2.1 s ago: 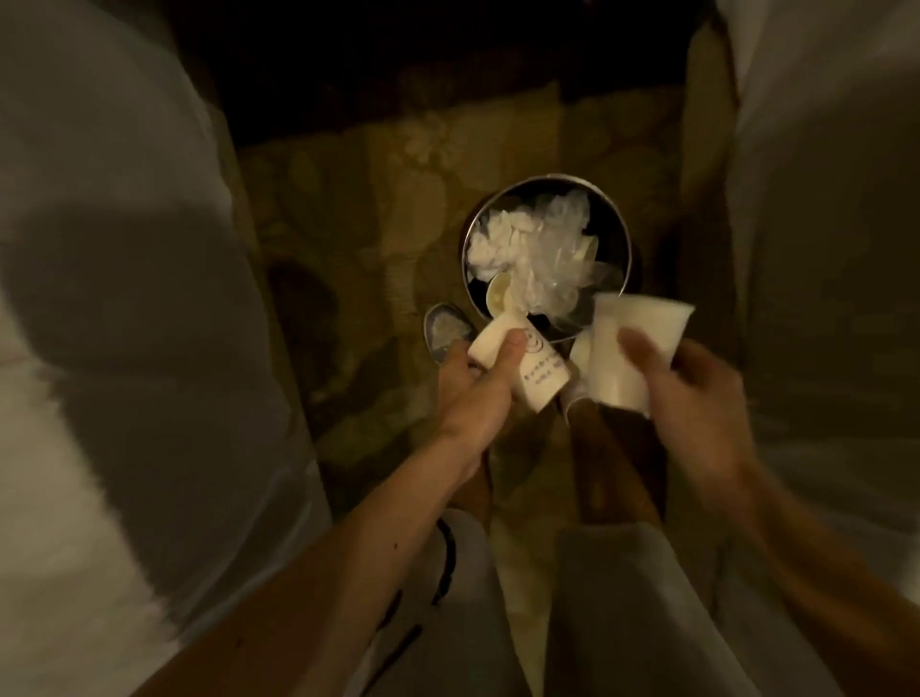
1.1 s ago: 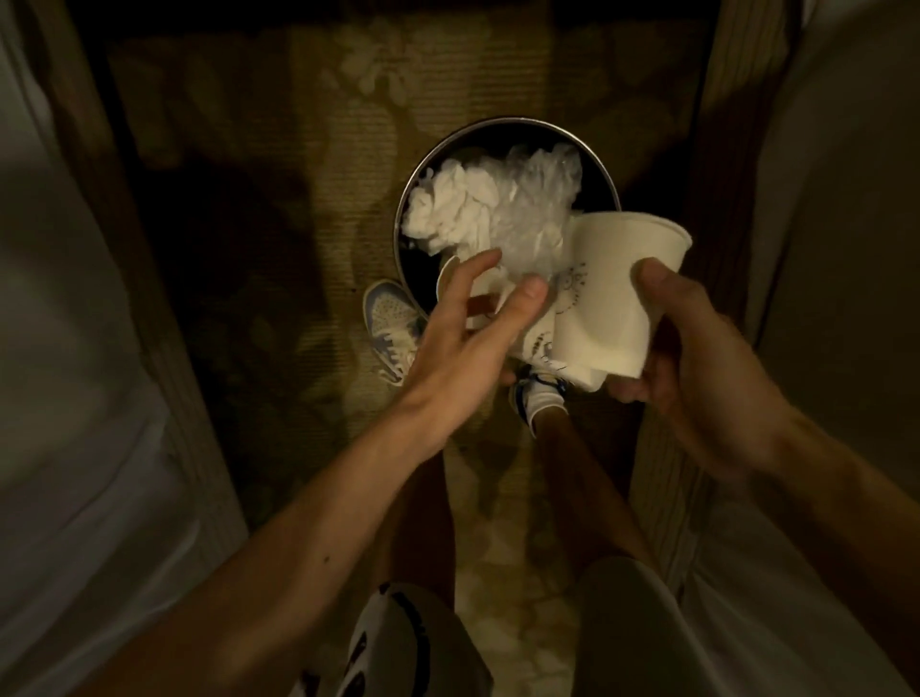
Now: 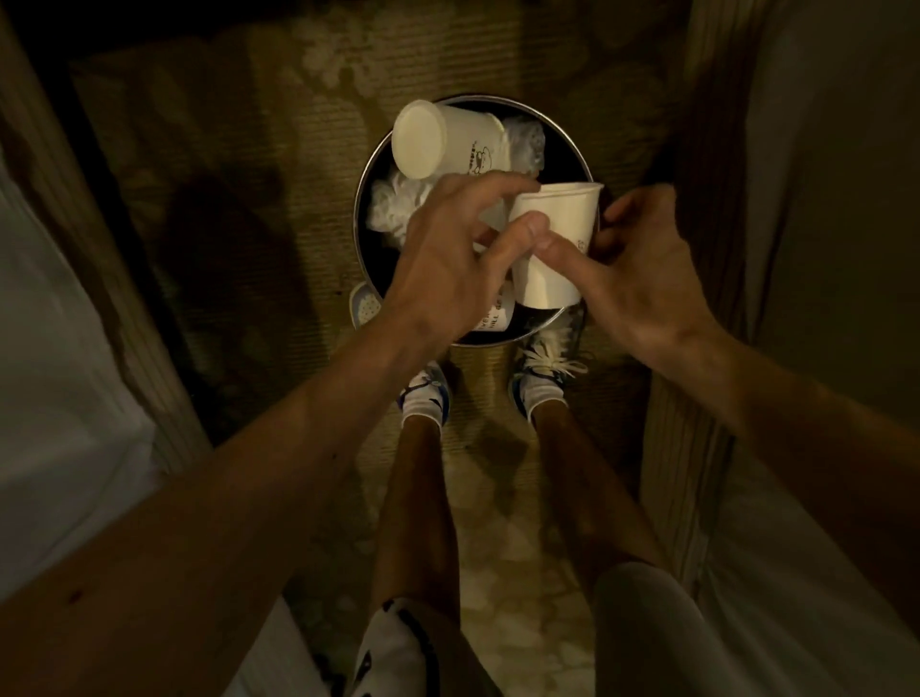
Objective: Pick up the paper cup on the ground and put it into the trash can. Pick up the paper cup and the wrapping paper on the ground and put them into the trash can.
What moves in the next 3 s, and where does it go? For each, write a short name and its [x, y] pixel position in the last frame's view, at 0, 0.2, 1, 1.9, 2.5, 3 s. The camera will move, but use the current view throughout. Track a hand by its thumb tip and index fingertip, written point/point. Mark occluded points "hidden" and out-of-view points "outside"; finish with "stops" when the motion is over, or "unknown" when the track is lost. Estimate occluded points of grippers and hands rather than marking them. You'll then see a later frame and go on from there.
white paper cup: [553, 244] [545, 224] hidden hidden hidden hidden
left hand: [536, 217]/[531, 181] [535, 197]/[518, 191] unknown
right hand: [536, 229]/[602, 210] [542, 238]/[576, 206] unknown

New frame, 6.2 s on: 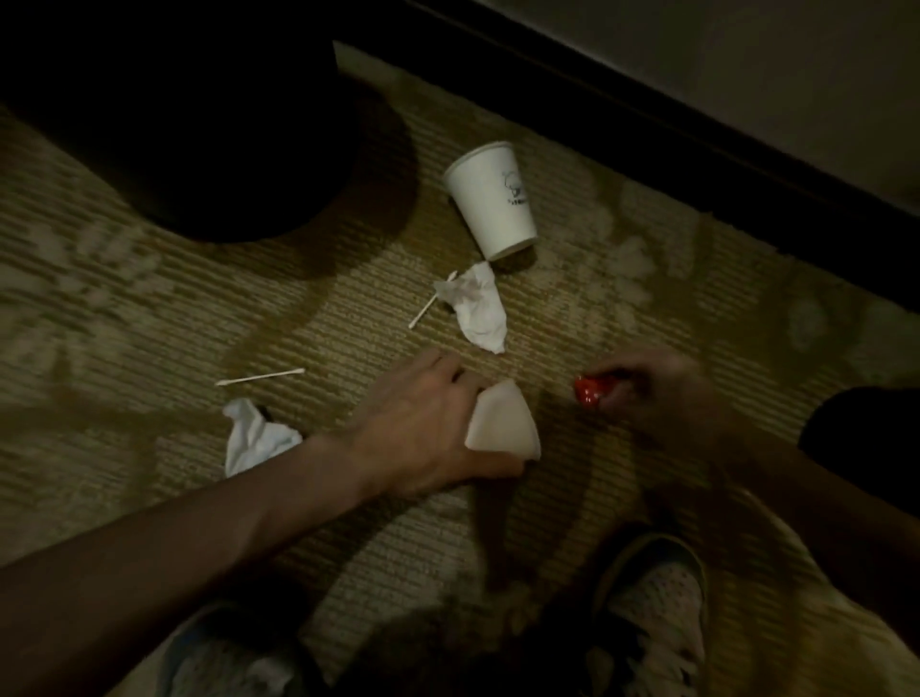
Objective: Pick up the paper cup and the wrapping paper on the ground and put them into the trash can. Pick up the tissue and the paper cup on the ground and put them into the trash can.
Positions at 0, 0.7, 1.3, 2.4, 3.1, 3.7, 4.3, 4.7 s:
white paper cup with smiley face: [500, 421] [387, 326] [348, 323] hidden hidden hidden hidden hidden
white paper cup with small drawing: [492, 201] [492, 201] [486, 201] outside hidden hidden hidden hidden
crumpled white tissue: [477, 305] [477, 305] [477, 305] [477, 305] [474, 303] [475, 312] [394, 316] [373, 352]
white cotton swab: [430, 303] [430, 303] [430, 303] [430, 303] [430, 303] [441, 287] [408, 350] [383, 398]
left hand: [535, 470]/[486, 397] [379, 290]/[452, 319] [344, 281]/[407, 317] outside [423, 297]/[411, 295] [424, 295]/[417, 301] [384, 342]/[389, 358] [247, 369]/[247, 365]
right hand: [603, 399]/[588, 378] [425, 371]/[406, 368] [467, 227]/[511, 162] outside [443, 318]/[464, 271] [460, 306]/[474, 314] [368, 292]/[358, 343] [352, 340]/[349, 374]

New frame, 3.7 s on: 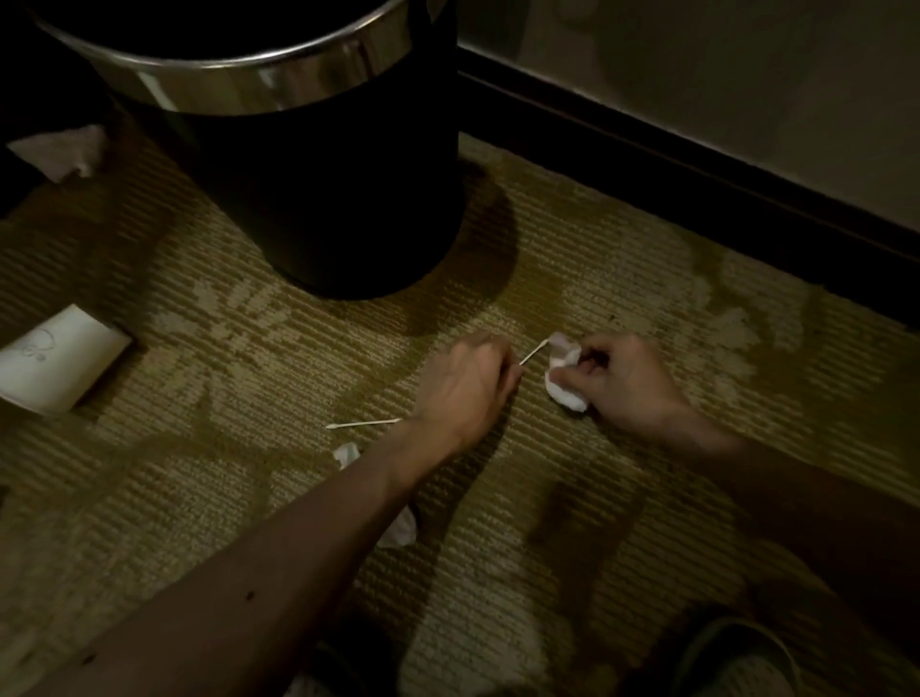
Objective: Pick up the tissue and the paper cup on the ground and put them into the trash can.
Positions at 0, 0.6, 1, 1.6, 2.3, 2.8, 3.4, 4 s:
crumpled white tissue: [566, 377] [495, 382] [468, 412] [443, 405] [426, 434] [320, 381] [110, 364] [25, 404]
white cotton swab: [535, 351] [503, 410] [478, 456] [460, 443] [428, 472] hidden hidden hidden
white cotton swab: [364, 424] [364, 424] [376, 424] [425, 404] hidden hidden hidden hidden
crumpled white tissue: [391, 517] [391, 517] [391, 517] [391, 517] [373, 509] [304, 466] [124, 418] [39, 445]
left hand: [518, 358]/[510, 362] [486, 404]/[489, 420] [356, 417]/[355, 412] [413, 427]/[413, 435] [378, 481]/[362, 476] [333, 423]/[308, 429] outside outside
right hand: [552, 370]/[566, 379] [475, 357]/[461, 402] [453, 398]/[447, 430] [437, 380]/[409, 410] [410, 409]/[392, 449] [315, 381]/[285, 409] [138, 372]/[141, 401] [58, 414]/[59, 443]

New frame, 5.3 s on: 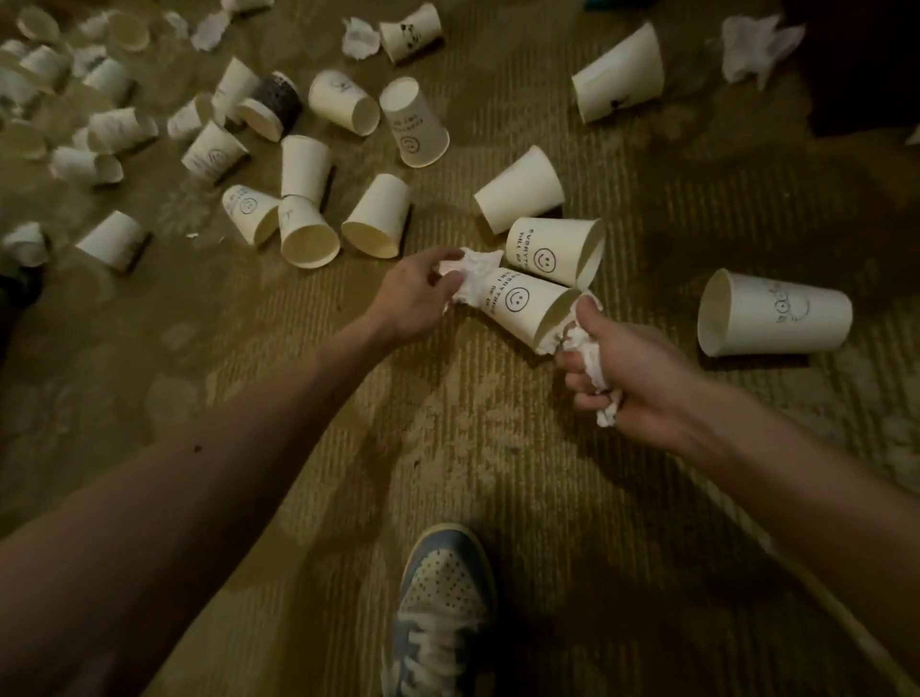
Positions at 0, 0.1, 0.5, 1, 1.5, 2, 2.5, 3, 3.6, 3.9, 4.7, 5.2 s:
crumpled white tissue: [586, 303] [595, 295] [594, 299] [738, 253] outside outside hidden hidden hidden hidden hidden hidden
crumpled white tissue: [471, 274] [473, 276] [456, 299] [700, 329] [883, 360] [874, 295] hidden hidden hidden hidden hidden hidden
white paper cup with cartoon face: [773, 315] [773, 315] [773, 315] [773, 315] [771, 317] [813, 288] hidden outside hidden hidden hidden hidden
crumpled white tissue: outside outside outside outside outside outside outside outside outside outside outside [811, 181]
left hand: [459, 267]/[463, 254] [468, 275]/[472, 257] [460, 293]/[457, 302] [702, 287]/[693, 303] [778, 281]/[742, 254] [839, 259]/[829, 231] unknown
right hand: [568, 301]/[550, 334] [577, 293]/[562, 324] [578, 294]/[561, 325] [724, 248]/[653, 264] outside/[867, 292] outside unknown

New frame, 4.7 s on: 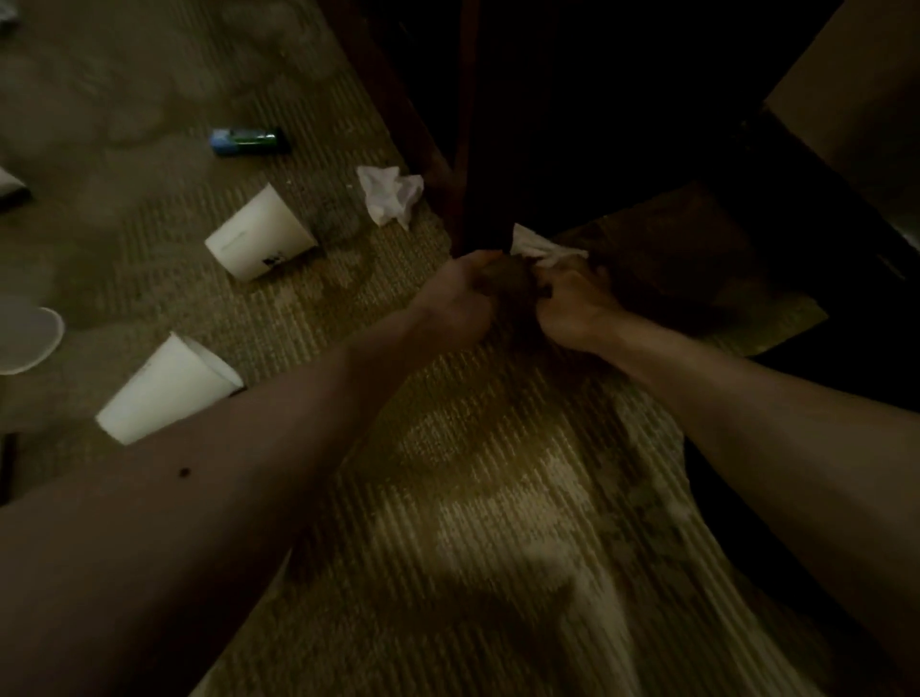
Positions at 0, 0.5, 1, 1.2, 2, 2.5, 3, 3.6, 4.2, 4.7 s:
crumpled white tissue: [543, 247] [460, 326] [295, 484] [242, 513] hidden hidden hidden hidden hidden hidden
white paper cup with smiley face: [207, 570] [207, 570] [207, 570] [207, 570] [131, 577] [67, 524] [1, 405] hidden outside hidden
white paper cup with smiley face: [236, 470] [236, 470] [236, 470] [236, 470] [224, 433] [266, 436] [255, 397] hidden outside hidden
left hand: [490, 294]/[502, 253] [432, 332]/[453, 339] [137, 473]/[287, 402] outside/[128, 447] [163, 652]/[142, 554] [125, 564]/[94, 501] [10, 423]/[81, 369] unknown
right hand: [535, 298]/[523, 268] [417, 382]/[424, 373] [229, 459]/[251, 477] [164, 508]/[187, 471] [165, 424]/[218, 373] [217, 438]/[257, 392] [232, 361]/[206, 382] unknown

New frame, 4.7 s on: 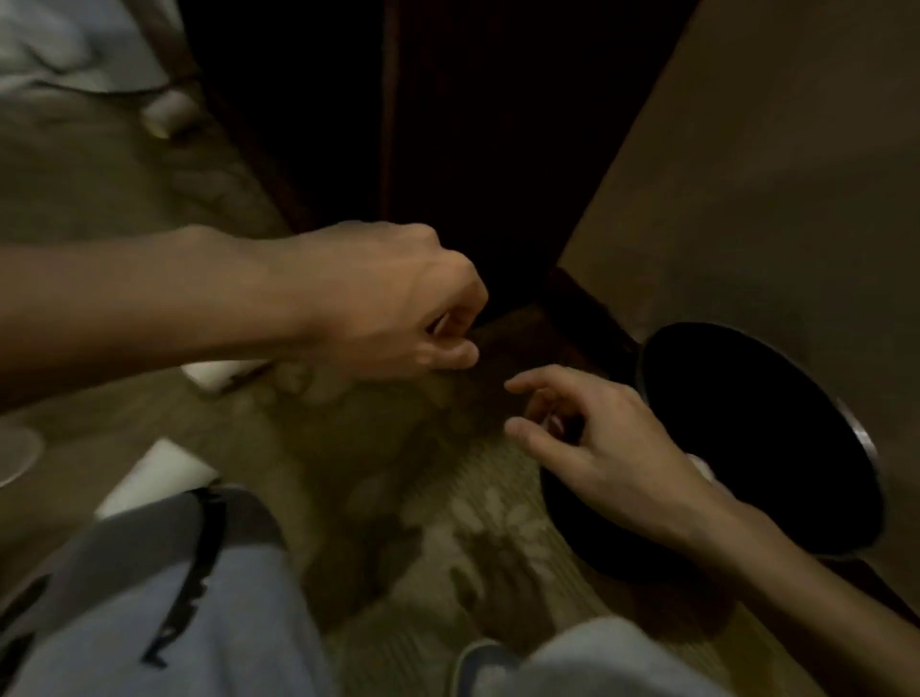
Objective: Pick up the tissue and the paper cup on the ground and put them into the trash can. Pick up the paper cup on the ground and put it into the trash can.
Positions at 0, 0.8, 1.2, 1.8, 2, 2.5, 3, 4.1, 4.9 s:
white paper cup with cartoon face: [155, 480] [148, 493] [164, 495] [13, 566] outside outside outside [793, 331] hidden
white paper cup with cartoon face: hidden outside outside outside outside outside outside [689, 332] hidden
left hand: [491, 350]/[444, 344] outside outside outside outside outside outside [801, 288]/[717, 302] [665, 312]/[621, 330]
right hand: [503, 417]/[495, 377] [123, 542]/[77, 474] [139, 543]/[97, 485] outside outside outside outside [833, 252]/[766, 324] [638, 387]/[645, 395]

